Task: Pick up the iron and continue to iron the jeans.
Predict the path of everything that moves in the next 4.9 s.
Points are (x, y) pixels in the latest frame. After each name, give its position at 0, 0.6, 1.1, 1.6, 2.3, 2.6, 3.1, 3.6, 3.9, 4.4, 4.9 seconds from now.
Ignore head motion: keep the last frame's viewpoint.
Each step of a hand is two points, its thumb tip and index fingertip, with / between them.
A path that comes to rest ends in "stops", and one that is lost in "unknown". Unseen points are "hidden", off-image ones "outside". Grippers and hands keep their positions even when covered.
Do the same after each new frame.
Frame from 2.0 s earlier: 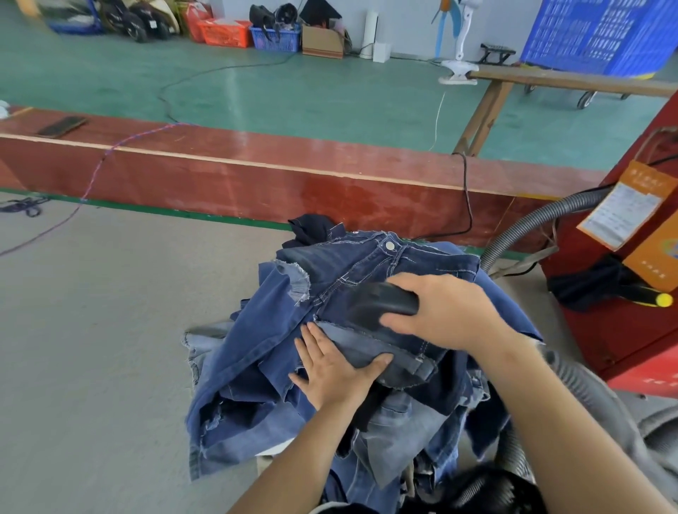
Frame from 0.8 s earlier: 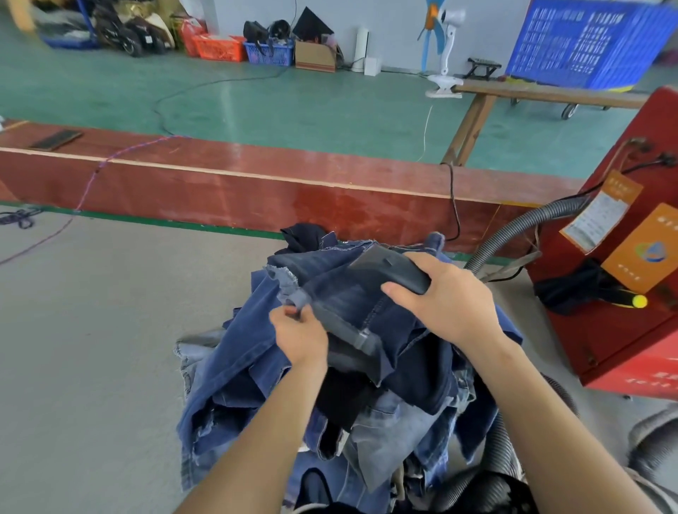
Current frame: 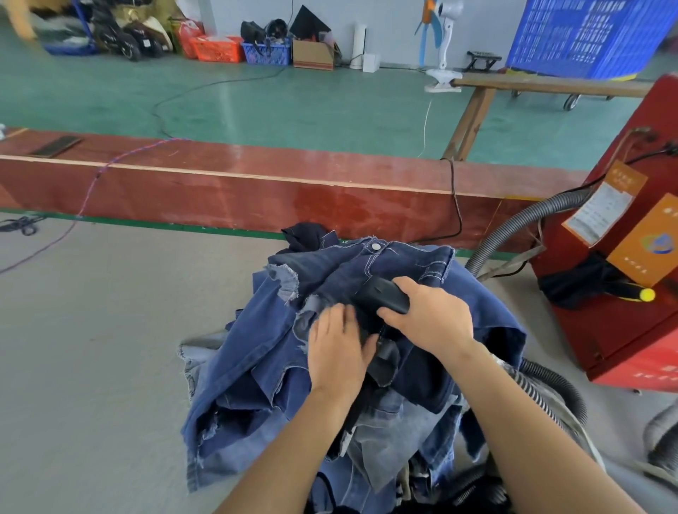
dark gray handheld iron with hose: (383, 298) (399, 320) (352, 322) (377, 319) (347, 289) (375, 336) (349, 285) (350, 326) (336, 290) (346, 317) (393, 319)
left hand: (378, 337)/(352, 309) (381, 348)/(321, 302) (377, 349)/(292, 312) (380, 350)/(294, 313) (380, 351)/(295, 315) (377, 353)/(294, 315) (380, 351)/(295, 315) (377, 350)/(294, 315) (380, 350)/(295, 315) (377, 352)/(294, 316) (382, 355)/(294, 315)
right hand: (380, 304)/(391, 281) (392, 327)/(394, 303) (349, 324)/(362, 309) (372, 322)/(380, 301) (341, 295)/(352, 272) (367, 339)/(375, 314) (341, 292)/(354, 269) (347, 329)/(362, 311) (329, 296)/(342, 268) (341, 318)/(357, 301) (388, 325)/(393, 303)

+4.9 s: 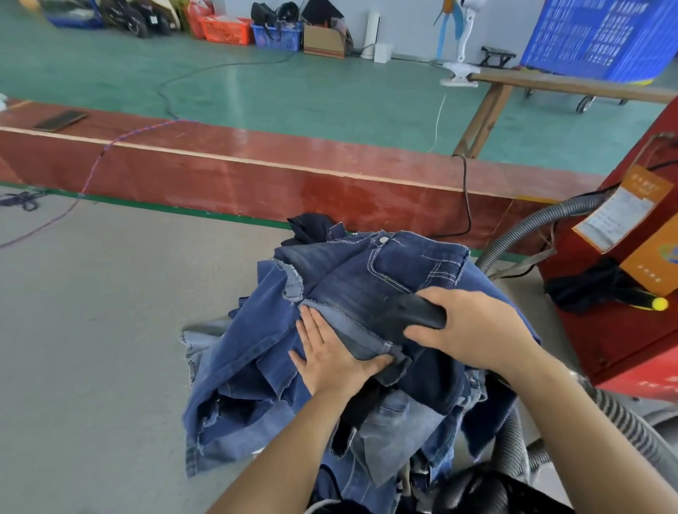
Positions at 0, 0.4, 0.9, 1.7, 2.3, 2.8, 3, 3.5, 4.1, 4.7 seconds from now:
dark gray handheld iron with hose: (409, 316) (398, 256) (497, 226) (612, 198) (457, 221) (459, 224) (450, 230) (407, 285) (399, 252) (430, 252)
dark denim shorts with white stitching: (387, 286) (387, 286) (416, 288) (475, 277) (433, 309) (432, 317) (435, 310) (436, 331) (422, 325) (429, 325)
left hand: (392, 352)/(304, 306) (383, 350)/(325, 314) (419, 309)/(394, 315) (405, 244)/(402, 231) (358, 300)/(369, 270) (443, 351)/(430, 296) (452, 317)/(433, 293) (390, 332)/(330, 281) (383, 323)/(347, 314) (389, 322)/(368, 299)
right hand: (404, 323)/(409, 300) (389, 266)/(402, 241) (489, 229)/(503, 216) (608, 192)/(623, 199) (452, 230)/(465, 207) (453, 231)/(467, 208) (445, 236)/(459, 213) (394, 287)/(409, 286) (393, 253)/(409, 249) (424, 253)/(436, 251)

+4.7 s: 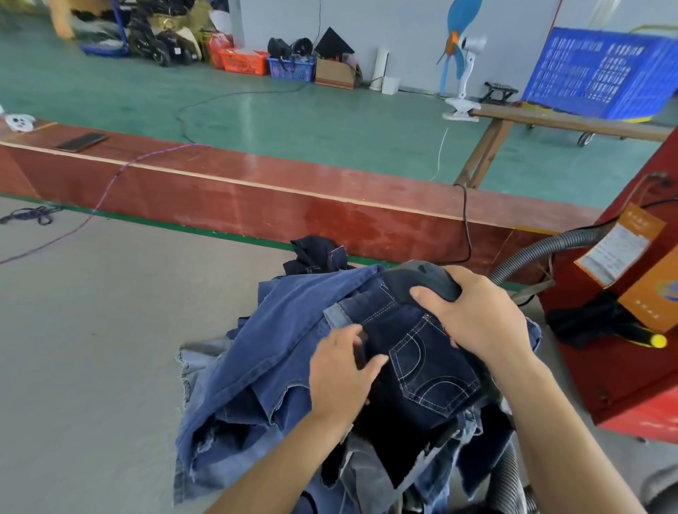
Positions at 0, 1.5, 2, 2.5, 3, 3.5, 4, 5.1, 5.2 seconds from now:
dark gray handheld iron with hose: (422, 283) (367, 346) (466, 272) (441, 269) (437, 278) (424, 288) (404, 318) (388, 330) (389, 326)
dark denim shorts with white stitching: (420, 355) (433, 339) (432, 353) (404, 327) (418, 335) (416, 340) (426, 335) stops
left hand: (382, 350)/(363, 325) (384, 380)/(331, 312) (395, 315)/(359, 283) (360, 278)/(323, 247) (371, 338)/(354, 350) (372, 329)/(360, 322) (403, 379)/(353, 311) (369, 346)/(350, 316) (359, 339)/(352, 316)
right hand: (416, 284)/(428, 282) (363, 348)/(382, 332) (457, 272)/(475, 266) (435, 274)/(448, 265) (430, 282)/(445, 275) (420, 290)/(434, 284) (397, 321)/(413, 317) (387, 345)/(403, 349) (390, 340)/(405, 345)

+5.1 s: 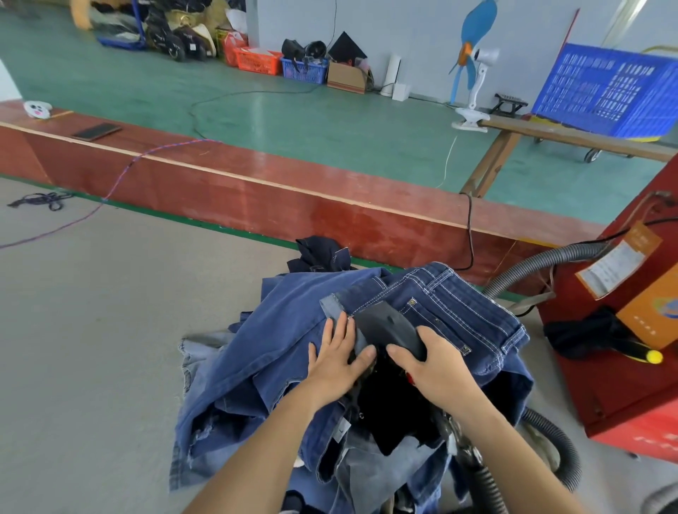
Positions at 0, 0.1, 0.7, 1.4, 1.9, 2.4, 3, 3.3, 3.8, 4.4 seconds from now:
dark gray handheld iron with hose: (390, 330) (391, 325) (398, 350) (394, 312) (385, 375) (390, 368) (401, 343) (381, 371) (399, 363) (392, 335)
left hand: (370, 345)/(352, 314) (360, 337)/(355, 315) (393, 376)/(347, 312) (397, 384)/(345, 313) (379, 386)/(334, 314) (393, 391)/(332, 314) (401, 393)/(333, 313) (378, 380)/(332, 314) (395, 393)/(333, 313) (400, 395)/(334, 313)
right hand: (389, 343)/(404, 348) (391, 339)/(405, 345) (392, 350)/(423, 348) (387, 317)/(414, 321) (377, 376)/(409, 376) (382, 370)/(415, 373) (387, 343)/(421, 348) (373, 375)/(403, 374) (392, 363)/(426, 369) (385, 338)/(416, 341)

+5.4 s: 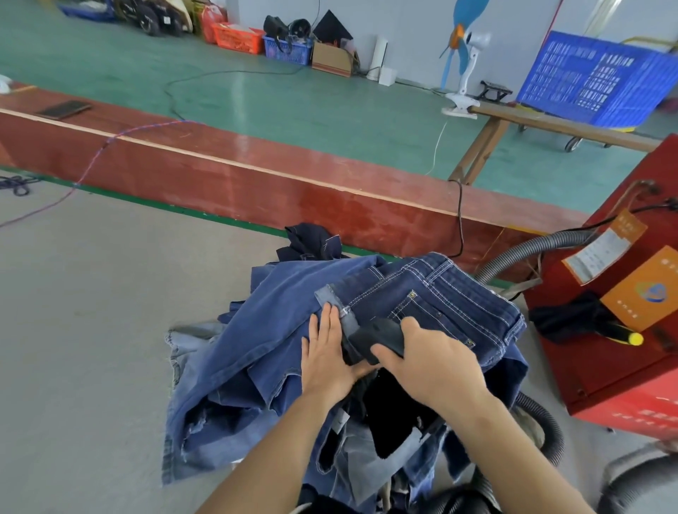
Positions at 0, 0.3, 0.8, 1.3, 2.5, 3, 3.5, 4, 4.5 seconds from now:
dark gray handheld iron with hose: (378, 337) (360, 318) (380, 320) (411, 294) (386, 318) (355, 312) (385, 288) (355, 313) (443, 254)
dark denim shorts with white stitching: (421, 320) (421, 320) (421, 320) (421, 320) (421, 320) (421, 320) (421, 320) (421, 320) (409, 331)
left hand: (378, 358)/(330, 302) (376, 357)/(326, 301) (391, 360)/(328, 300) (391, 363)/(345, 303) (389, 364)/(331, 298) (370, 351)/(326, 301) (390, 365)/(328, 303) (374, 354)/(326, 302) (383, 334)/(357, 330)
right hand: (374, 339)/(405, 338) (354, 318)/(379, 315) (375, 320)/(404, 321) (404, 297)/(436, 305) (381, 318)/(408, 313) (350, 310)/(371, 307) (379, 289)/(409, 293) (351, 310)/(374, 307) (437, 254)/(460, 270)

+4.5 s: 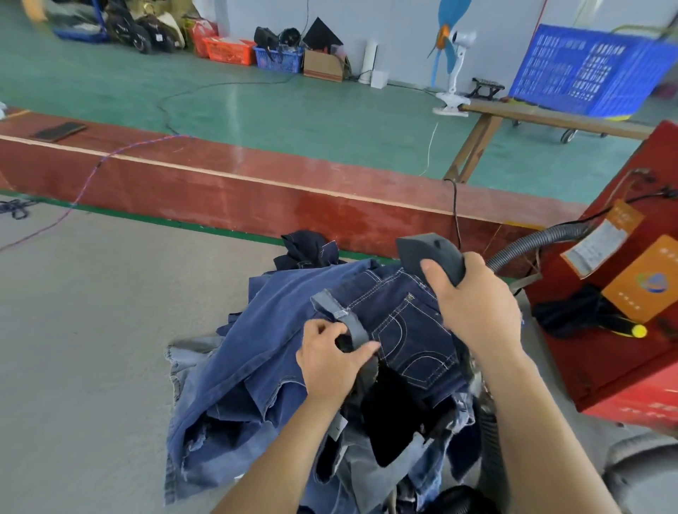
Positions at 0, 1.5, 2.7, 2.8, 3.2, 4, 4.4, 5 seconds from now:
dark gray handheld iron with hose: (432, 258) (406, 297) (404, 308) (401, 310) (365, 330) (362, 319) (387, 294) (415, 287)
dark denim shorts with white stitching: (403, 337) (401, 328) (391, 323) stops
left hand: (378, 341)/(353, 338) (356, 329)/(322, 305) (353, 340)/(302, 309) (354, 341)/(301, 311) (349, 349)/(301, 313) (379, 386)/(342, 340) (375, 420)/(349, 344) (361, 422)/(348, 347)
right hand: (426, 258)/(451, 273) (399, 296)/(428, 310) (398, 308)/(433, 318) (395, 310)/(428, 319) (360, 331)/(384, 322) (358, 320)/(383, 313) (382, 295)/(411, 295) (410, 292)/(439, 296)

